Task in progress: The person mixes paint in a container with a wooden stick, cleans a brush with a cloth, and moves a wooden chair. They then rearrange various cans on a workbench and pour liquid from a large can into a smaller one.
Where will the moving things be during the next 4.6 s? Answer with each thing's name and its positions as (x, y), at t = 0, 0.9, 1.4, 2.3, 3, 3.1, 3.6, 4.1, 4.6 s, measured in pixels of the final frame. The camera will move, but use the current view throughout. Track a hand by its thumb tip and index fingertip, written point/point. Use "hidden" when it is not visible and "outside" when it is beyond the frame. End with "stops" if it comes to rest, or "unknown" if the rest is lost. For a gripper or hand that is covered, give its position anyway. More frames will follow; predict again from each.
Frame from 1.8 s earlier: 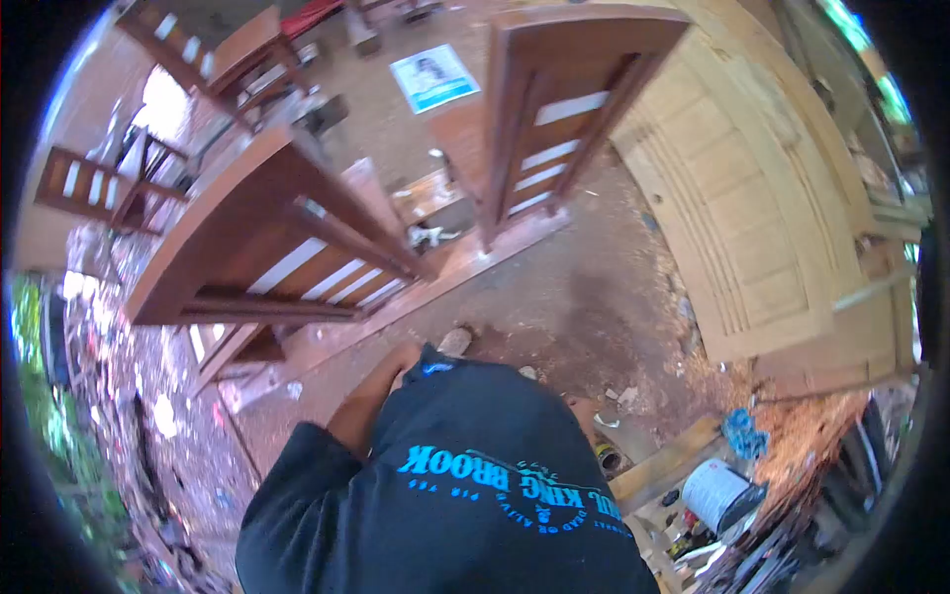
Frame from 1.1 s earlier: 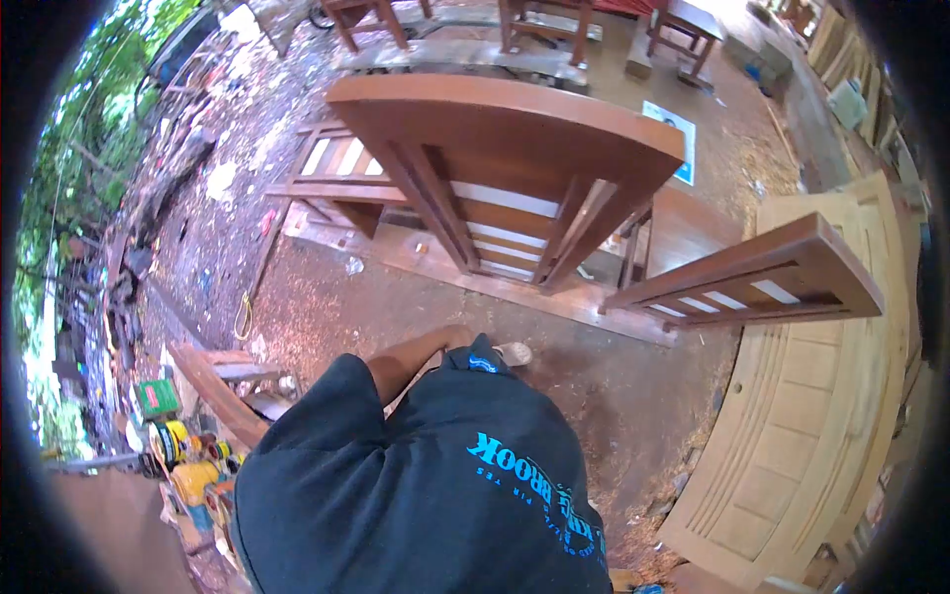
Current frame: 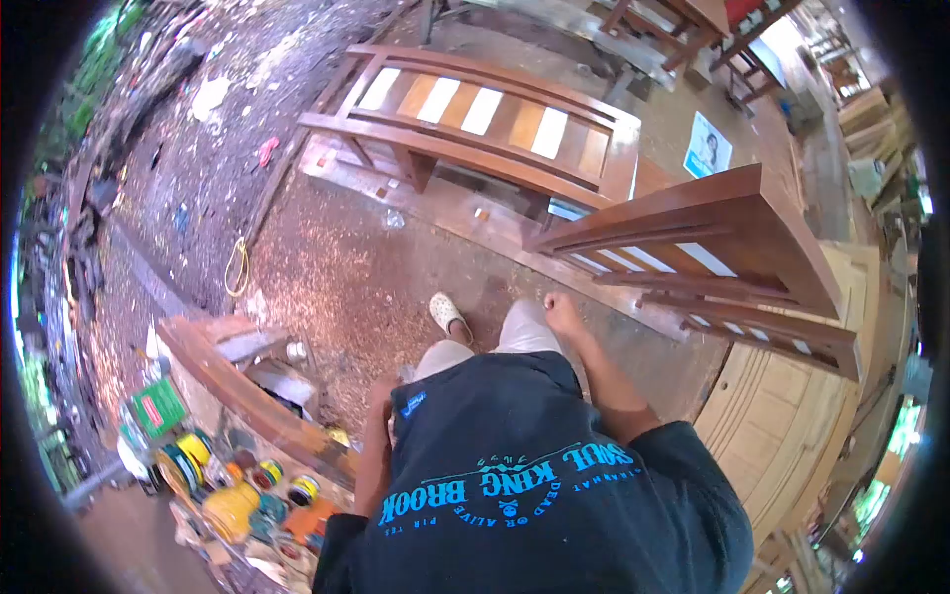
wooden chair with white-striped slatted back: (475, 123) (478, 118) (485, 119) (490, 68) outside outside outside outside (337, 20)
left hand: (400, 378)/(399, 382) (347, 295)/(348, 303) (387, 173)/(388, 184) (380, 137)/(379, 145) outside outside outside outside outside
right hand: (549, 311)/(542, 306) (616, 161)/(616, 171) (639, 165)/(628, 181) (648, 92)/(638, 113) outside outside (230, 18)/(252, 5) outside outside

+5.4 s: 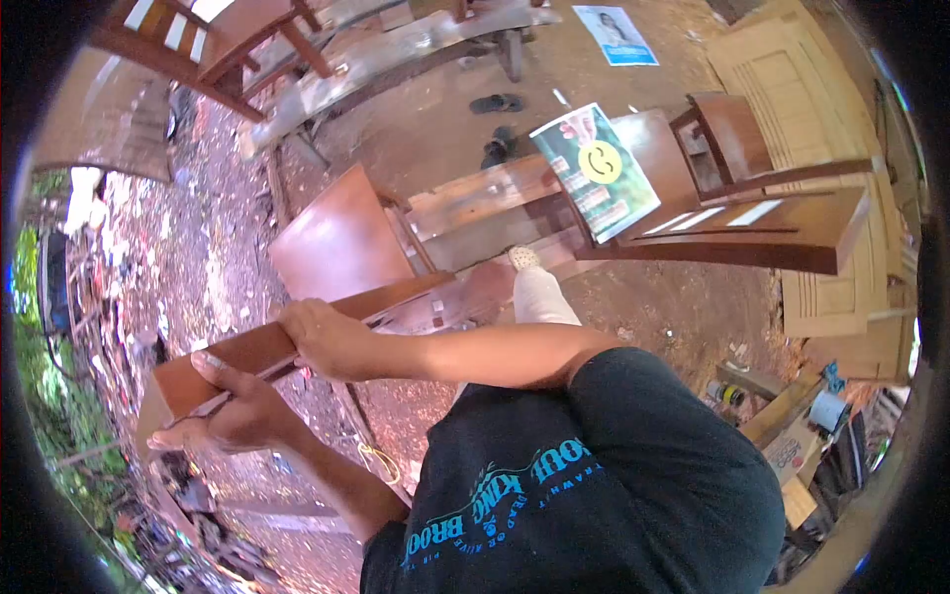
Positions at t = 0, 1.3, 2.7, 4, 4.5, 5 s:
wooden chair with white-striped slatted back: (319, 290) (307, 297) (342, 288) stops
printed magazine sheet with green smiley cover: (597, 171) (597, 171) (597, 171) (603, 162) (678, 280) (731, 411)
left hand: (200, 344)/(160, 434) (363, 418)/(263, 492) (476, 448)/(470, 445) (604, 194)/(600, 193) (614, 291)/(613, 298) (740, 403)/(734, 402)
right hand: (300, 354)/(280, 310) (386, 372)/(378, 322) (646, 362)/(650, 364) (670, 396)/(665, 399) (676, 397)/(672, 400) (739, 449)/(763, 442)

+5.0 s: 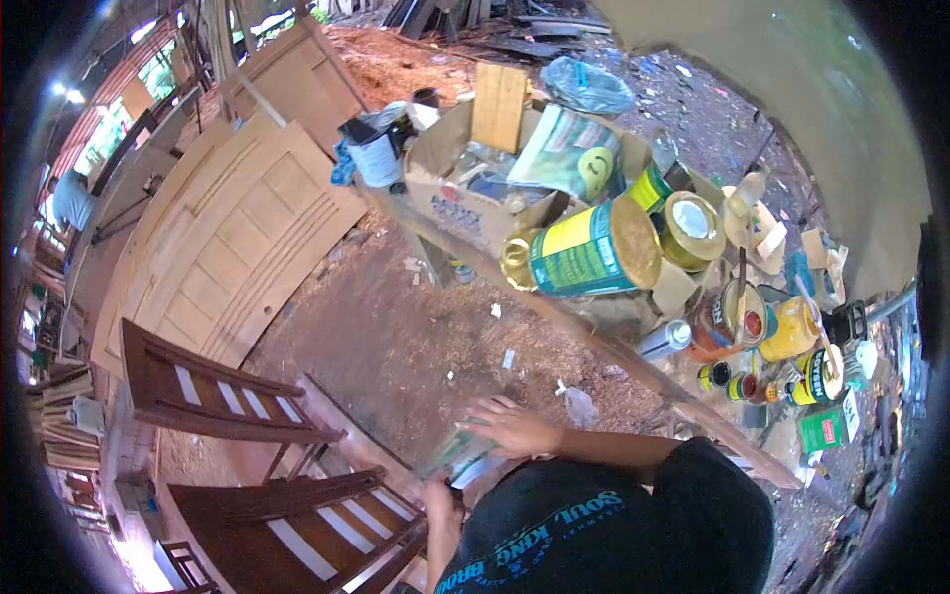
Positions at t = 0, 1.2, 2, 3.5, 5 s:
printed magazine sheet with green smiley cover: (463, 453) (565, 151) (566, 161) stops
large green and yellow can with cut-open top: (591, 248) (591, 248) (591, 248) (591, 248) (616, 318)
left hand: (446, 471)/(451, 465) (526, 124)/(522, 128) (474, 139)/(466, 155) (491, 280)/(498, 287) (525, 274)/(530, 265)
right hand: (493, 451)/(461, 425) (628, 134)/(646, 150) (713, 226)/(706, 231) (607, 430)/(602, 430) (643, 405)/(646, 407)

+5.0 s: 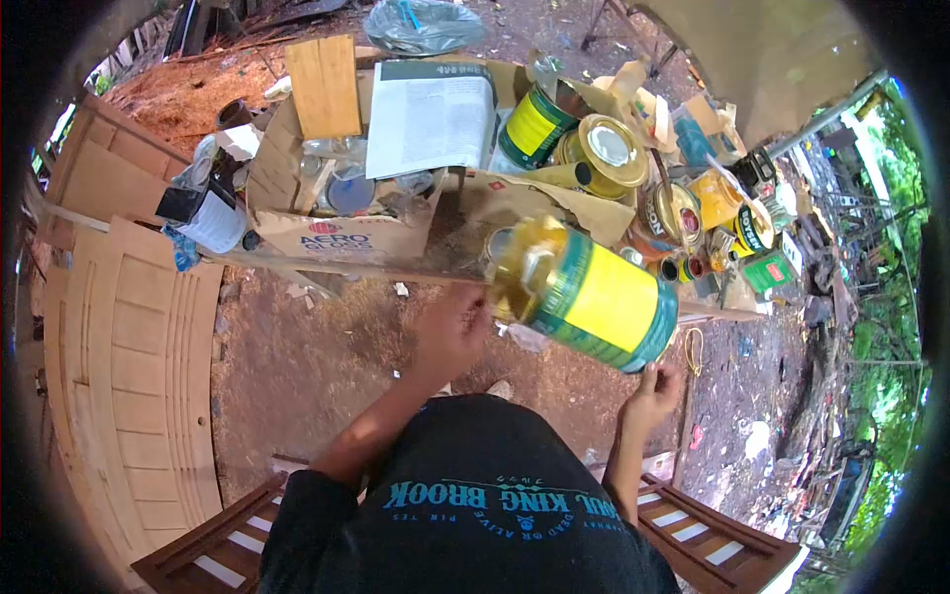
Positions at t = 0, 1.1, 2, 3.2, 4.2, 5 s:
large green and yellow can with cut-open top: (591, 297) (556, 336) (361, 395) (342, 387) (346, 390) (364, 385)
small round tin lid: (609, 144) (609, 144) (617, 126) (500, 240) hidden hidden
left hand: (489, 310)/(486, 295) (561, 379)/(561, 373) (326, 405)/(320, 412) (314, 393)/(309, 398) (323, 406)/(320, 410) (342, 404)/(334, 404)
right hand: (651, 365)/(654, 366) (571, 378)/(569, 382) (615, 148)/(618, 100) (496, 258)/(500, 231) (469, 239)/(475, 217) (476, 237)/(481, 203)

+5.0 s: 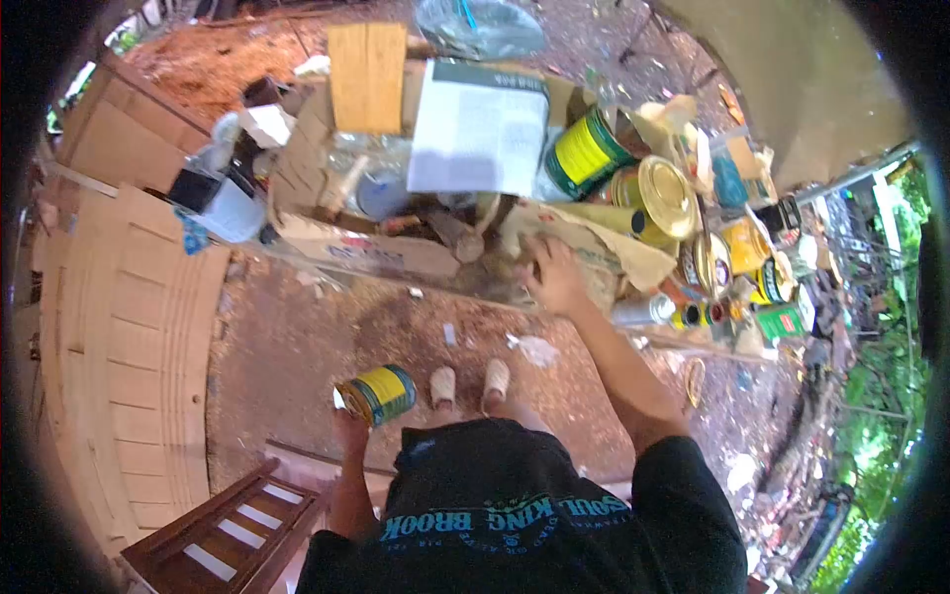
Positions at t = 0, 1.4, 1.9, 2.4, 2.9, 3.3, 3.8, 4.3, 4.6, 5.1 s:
large green and yellow can with cut-open top: (377, 395) (308, 419) (268, 373) (323, 346) (353, 405) (350, 438) (306, 413) (284, 408) (302, 417) (300, 422)
small ribbed metal tin can: (528, 267) (426, 37) (577, 63) (684, 158) (513, 92) (328, 185) (312, 191) hidden hidden hidden
small round tin lid: hidden outside outside (713, 131) (520, 64) (321, 178) hidden hidden hidden hidden
left hand: (353, 413)/(344, 411) (301, 441)/(296, 448) (254, 374)/(249, 380) (288, 355)/(285, 361) (332, 424)/(327, 432) (329, 448)/(327, 454) (299, 435)/(298, 440) (282, 430)/(284, 432) (291, 430)/(296, 436) (296, 439)/(298, 442)
right hand: (522, 272)/(531, 236) (441, 38)/outside (597, 52)/outside (705, 173)/(705, 97) (532, 99)/(499, 30) (342, 198)/(308, 156) (320, 202)/(297, 173) (334, 194)/(341, 183) (310, 197)/(316, 189) (329, 199)/(332, 180)

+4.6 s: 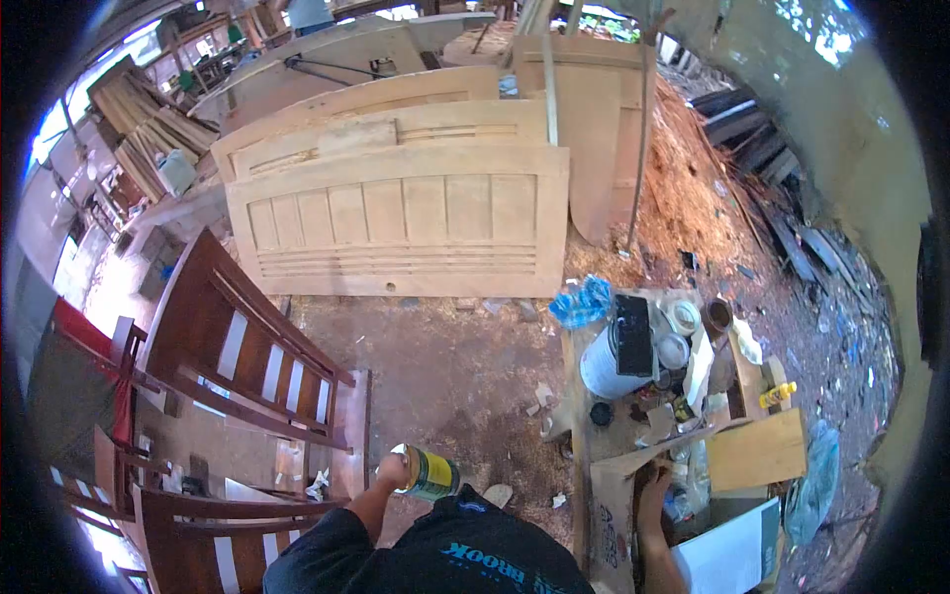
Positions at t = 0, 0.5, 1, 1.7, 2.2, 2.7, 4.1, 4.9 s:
large green and yellow can with cut-open top: (426, 472) (420, 469) (427, 472) (440, 453) (476, 412) (461, 310) (662, 166) (790, 351)
left hand: (410, 464)/(404, 466) (402, 469)/(398, 467) (408, 475)/(405, 472) (414, 435)/(407, 436) (431, 428)/(432, 414) (412, 338)/(422, 327) (625, 127)/(627, 124) (684, 229)/(680, 229)
right hand: (652, 467)/(657, 462) (649, 472)/(665, 463) (641, 473)/(659, 460) (698, 451)/(703, 451) (530, 449)/(528, 441) (485, 365)/(489, 356) (652, 209)/(651, 209) (821, 353)/(819, 368)

